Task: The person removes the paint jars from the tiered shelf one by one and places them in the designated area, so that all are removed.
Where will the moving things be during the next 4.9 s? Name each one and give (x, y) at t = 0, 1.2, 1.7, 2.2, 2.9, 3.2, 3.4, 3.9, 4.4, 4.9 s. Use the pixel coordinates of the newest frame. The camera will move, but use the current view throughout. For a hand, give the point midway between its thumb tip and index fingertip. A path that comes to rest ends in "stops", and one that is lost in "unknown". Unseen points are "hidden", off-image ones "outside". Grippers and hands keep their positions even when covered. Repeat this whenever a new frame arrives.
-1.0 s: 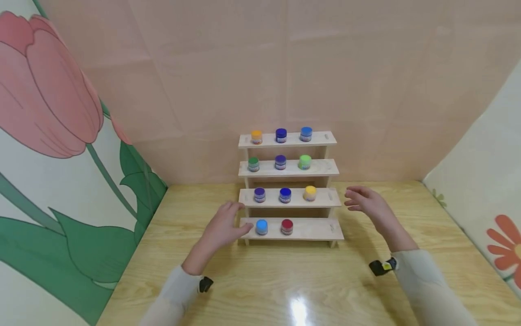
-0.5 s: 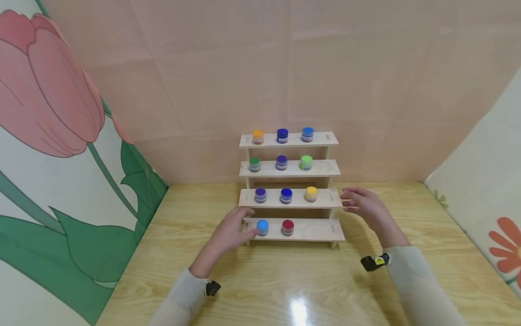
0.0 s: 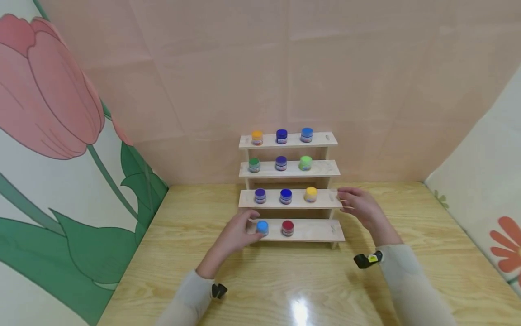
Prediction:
light blue paint jar: (262, 228) (263, 228) (261, 227) (251, 226) (230, 222) (224, 218) (222, 215) (219, 210) stops
left hand: (271, 225) (274, 229) (273, 228) (264, 227) (242, 222) (237, 218) (234, 215) (232, 208) (231, 207) (229, 202)

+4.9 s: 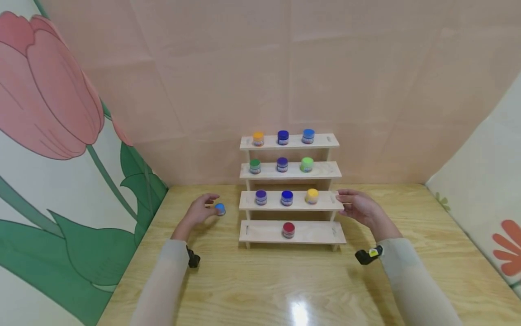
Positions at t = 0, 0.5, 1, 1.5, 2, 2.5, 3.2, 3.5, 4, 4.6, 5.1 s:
red paint jar: (288, 230) (288, 230) (288, 230) (288, 230) (288, 230) (288, 230) (289, 230) (288, 230) (284, 229) (265, 228) (243, 227)
left hand: (229, 203) (237, 206) (257, 214) (276, 224) (288, 228) (297, 231) (302, 231) (302, 230) (298, 230) (278, 229) (257, 227)

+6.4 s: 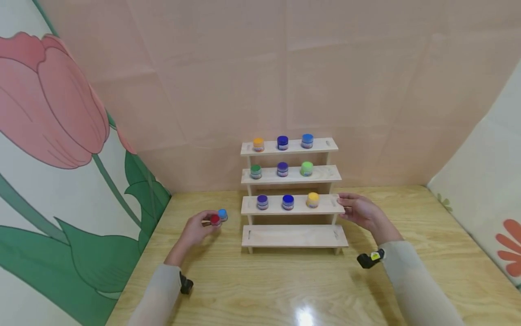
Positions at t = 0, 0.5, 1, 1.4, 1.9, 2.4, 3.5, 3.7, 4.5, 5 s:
left hand: (228, 220) (223, 218) (221, 214) (220, 215) (220, 213) (225, 200) (260, 199) (266, 200) (274, 201) (274, 201)

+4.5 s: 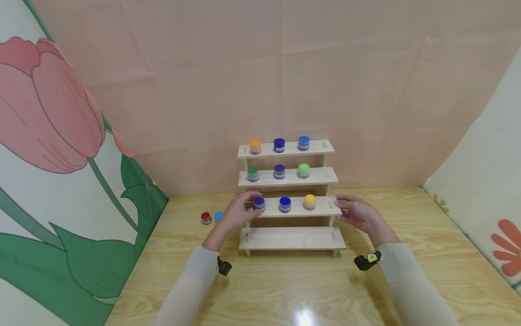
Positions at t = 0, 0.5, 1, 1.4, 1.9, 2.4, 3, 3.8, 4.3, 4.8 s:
purple paint jar: (259, 205) (258, 204) (250, 204) (240, 205) (221, 210) (207, 214) (197, 218) (193, 218) stops
left hand: (271, 203) (271, 203) (263, 205) (253, 206) (234, 210) (220, 213) (208, 217) (206, 219) (204, 216) (206, 210)

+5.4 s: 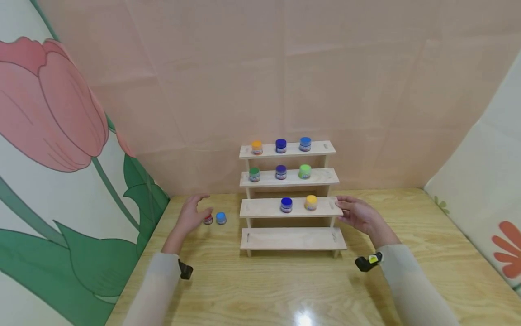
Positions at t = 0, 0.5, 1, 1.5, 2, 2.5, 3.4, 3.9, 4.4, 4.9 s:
left hand: (219, 202) (231, 200) (244, 199) (260, 200) (275, 199) (285, 199) (293, 200) (297, 201) stops

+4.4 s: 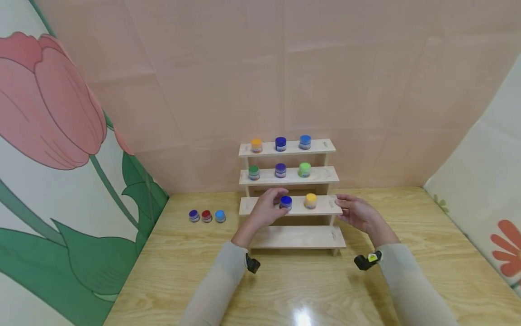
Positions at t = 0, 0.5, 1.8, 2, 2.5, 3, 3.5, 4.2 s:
dark blue paint jar: (286, 203) (285, 203) (253, 207) (245, 207) (231, 212) (222, 218) (218, 223) (216, 230)
left hand: (298, 200) (299, 202) (267, 205) (259, 206) (244, 211) (235, 216) (230, 222) (228, 230)

